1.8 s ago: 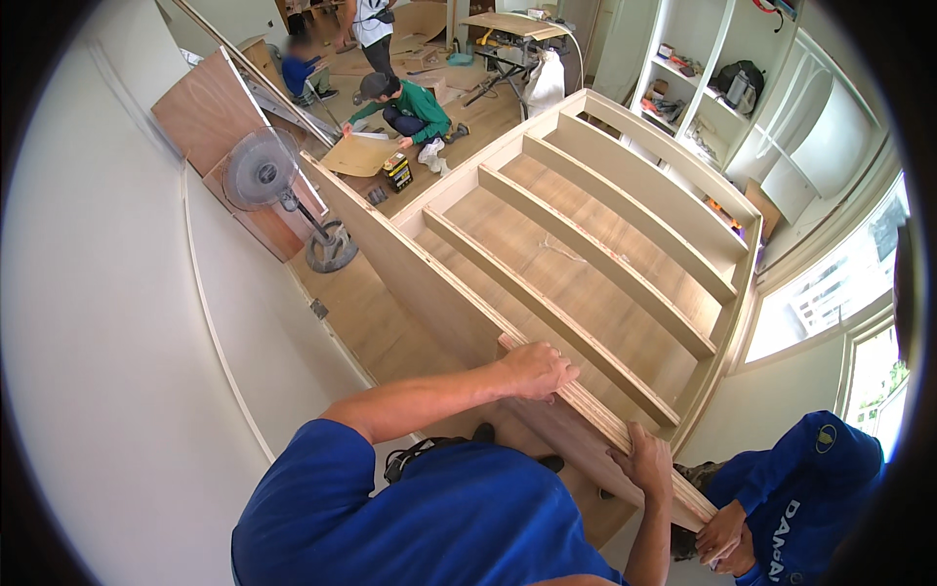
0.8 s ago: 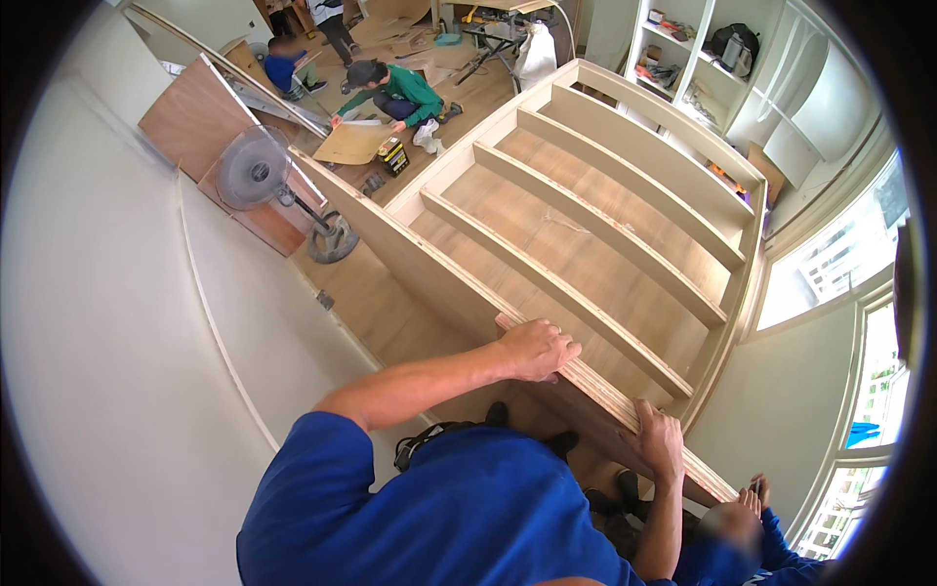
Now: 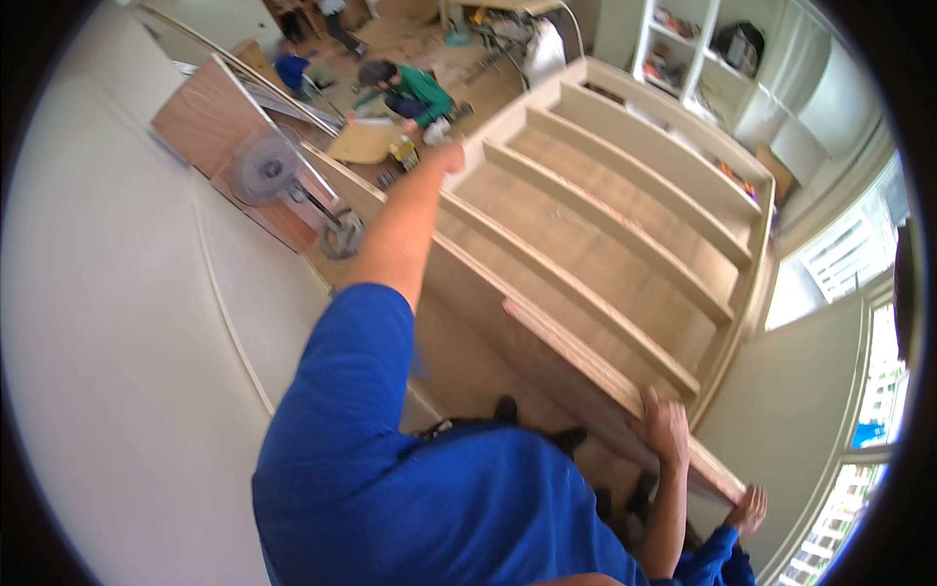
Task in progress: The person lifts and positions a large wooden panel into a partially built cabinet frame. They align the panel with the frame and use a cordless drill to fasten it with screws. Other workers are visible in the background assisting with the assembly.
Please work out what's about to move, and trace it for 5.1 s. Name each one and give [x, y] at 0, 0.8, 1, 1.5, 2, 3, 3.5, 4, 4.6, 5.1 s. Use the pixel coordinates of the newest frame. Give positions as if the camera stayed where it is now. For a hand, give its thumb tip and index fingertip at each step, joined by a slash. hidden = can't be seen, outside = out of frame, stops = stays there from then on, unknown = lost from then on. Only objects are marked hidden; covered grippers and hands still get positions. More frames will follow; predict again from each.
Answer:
large plywood panel: [520, 337] [524, 325] [530, 329] [605, 393] [605, 400] [611, 420] [629, 408] [618, 404] [624, 416] [626, 425]
left hand: [474, 159]/[483, 135] [580, 392]/[612, 335] [586, 391]/[601, 354] [569, 368]/[581, 340] [564, 359]/[578, 328] [543, 346]/[557, 308] [527, 309]/[543, 270] [524, 311]/[539, 275] [525, 327]/[544, 291] [528, 333]/[555, 300]
right hand: [633, 425]/[651, 397] [635, 429]/[651, 401] [634, 430]/[651, 403] [613, 417]/[631, 396] [611, 407]/[634, 388] [678, 426]/[679, 435] [680, 414]/[681, 419] [679, 419]/[680, 427] [683, 428]/[685, 435] [665, 436]/[673, 437]

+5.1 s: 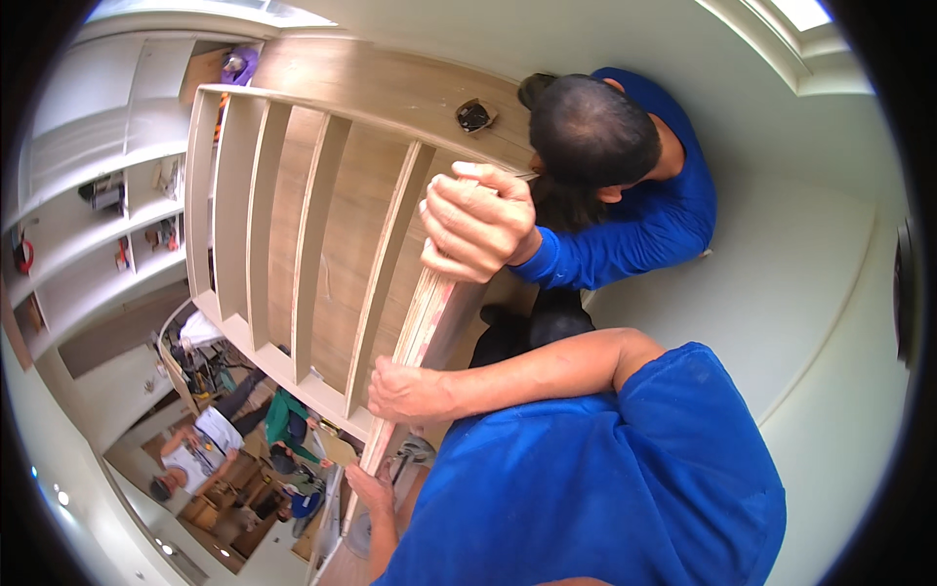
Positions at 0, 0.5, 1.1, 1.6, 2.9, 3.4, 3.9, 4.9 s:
large plywood panel: [432, 349] [388, 448] [390, 448] [403, 407] [431, 350] [427, 345] [424, 346] [416, 366]
left hand: [388, 463]/[357, 458] [364, 490]/[348, 493] [388, 465]/[358, 456] [383, 460]/[360, 463] [374, 482]/[356, 485] [372, 483]/[354, 485] [367, 481]/[349, 481] [342, 472]/[324, 467]
right hand: [393, 406]/[391, 397] [423, 384]/[392, 367] [430, 365]/[395, 343] [408, 386]/[376, 347] [501, 203]/[479, 152] [506, 211]/[482, 164] [511, 181]/[484, 145] [440, 246]/[465, 167]

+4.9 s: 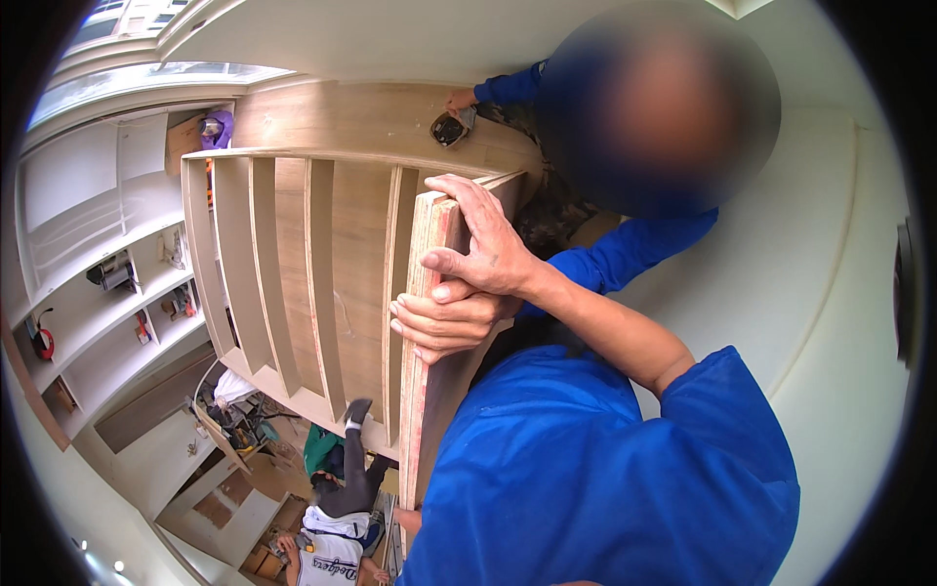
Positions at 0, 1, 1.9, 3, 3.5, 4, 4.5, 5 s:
large plywood panel: [436, 381] [435, 388] [439, 400] [438, 445] [443, 445] [433, 482] [436, 441] [456, 363]
left hand: [387, 496]/[369, 493] [379, 499]/[362, 493] [288, 478]/[278, 465] [427, 499]/[409, 498] [434, 500]/[406, 496] [423, 448]/[409, 436] [432, 450]/[407, 438] [426, 450]/[402, 454]
right hand: [425, 262]/[435, 182] [430, 233]/[438, 188] [423, 260]/[432, 200] [408, 463]/[403, 441] [411, 427]/[425, 418] [413, 421]/[426, 413] [426, 397]/[437, 386] [396, 446]/[413, 430]

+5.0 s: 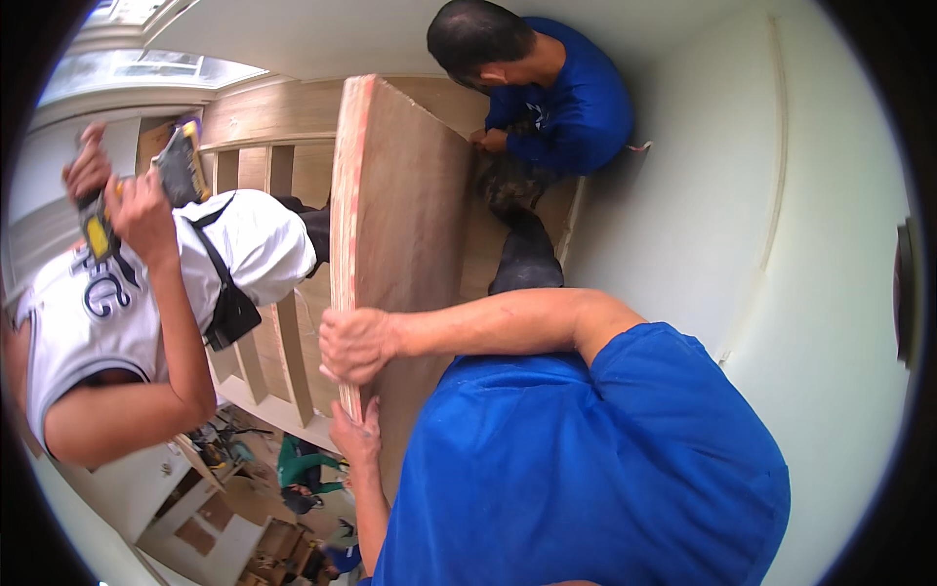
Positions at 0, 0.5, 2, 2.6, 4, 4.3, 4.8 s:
large plywood panel: [398, 278] [397, 264] [373, 342] [378, 353] [377, 365] [388, 337] [391, 281]
gray and yellow cordless drill: [129, 208] [129, 208] [129, 208] [198, 178] [371, 428] [342, 412] [341, 444]
left hand: [375, 399]/[348, 406] [378, 416]/[350, 415] [186, 185]/[177, 183] [223, 210]/[234, 175] [387, 418]/[360, 430] [365, 398]/[346, 420] [354, 421]/[338, 439]
right hand: [330, 371]/[350, 352] [354, 389]/[345, 366] [376, 325]/[365, 306] [380, 330]/[364, 309] [377, 322]/[355, 300] [375, 330]/[363, 313] [370, 362]/[366, 346]

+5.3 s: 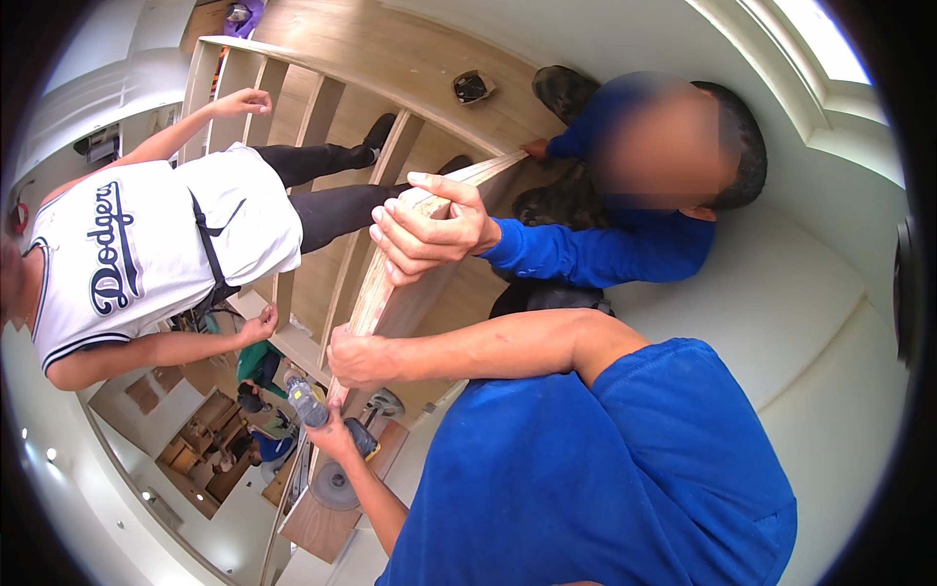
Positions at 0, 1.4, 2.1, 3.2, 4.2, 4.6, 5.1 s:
large plywood panel: [389, 315] [349, 406] [345, 407] [373, 360] [395, 330] [383, 340] [382, 337]
gray and yellow cordless drill: [316, 410] [344, 478] [337, 470] [331, 490] [345, 476] [333, 472] [337, 469]
left hand: [334, 398]/[318, 405] [337, 475]/[331, 464] [326, 473]/[318, 464] [309, 481]/[315, 476] [328, 472]/[329, 464] [320, 467]/[322, 463] [317, 461]/[321, 458]
right hand: [358, 377]/[360, 359] [368, 347]/[342, 325] [351, 384]/[339, 369] [341, 422]/[346, 405] [372, 384]/[372, 369] [359, 399]/[362, 382] [360, 394]/[363, 377]

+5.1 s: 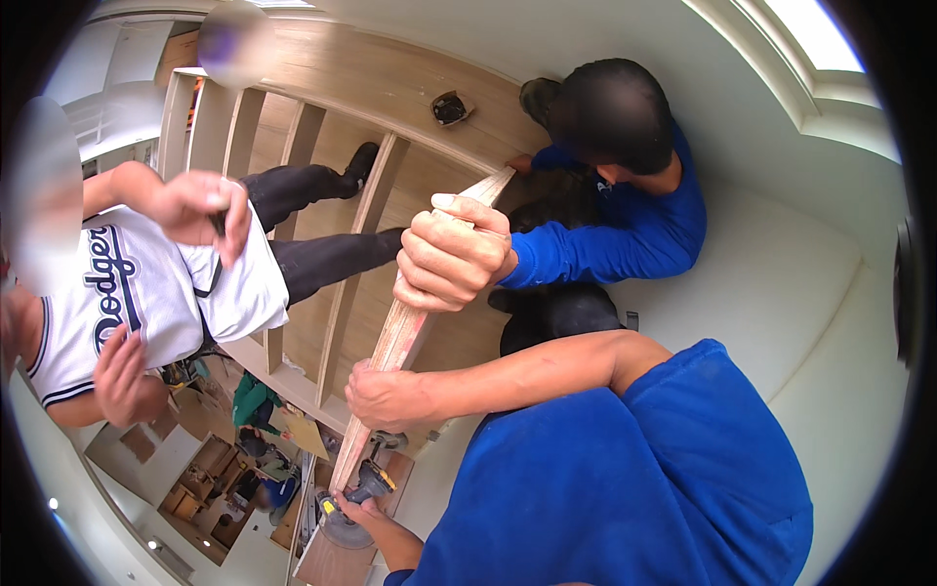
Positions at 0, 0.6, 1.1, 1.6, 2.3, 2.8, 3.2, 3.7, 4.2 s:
large plywood panel: [395, 349] [396, 346] [395, 344] [395, 342] [401, 328] [389, 325] [367, 410] [366, 410] [366, 402]
gray and yellow cordless drill: [351, 495] [351, 496] [350, 502] [349, 501] [350, 499] [345, 490] [372, 506] [423, 484] [415, 479]
left hand: [329, 490]/[333, 486] [327, 489]/[330, 484] [330, 489]/[333, 484] [331, 490]/[334, 485] [331, 488]/[332, 481] [331, 485]/[331, 478] [356, 500]/[352, 502] [436, 485]/[414, 475] [436, 481]/[412, 470]
right hand: [378, 412]/[379, 393] [373, 411]/[375, 393] [370, 412]/[375, 394] [368, 414]/[375, 395] [358, 417]/[358, 409] [364, 418]/[369, 403] [372, 335]/[354, 340] [377, 347]/[349, 341] [361, 335]/[349, 333]

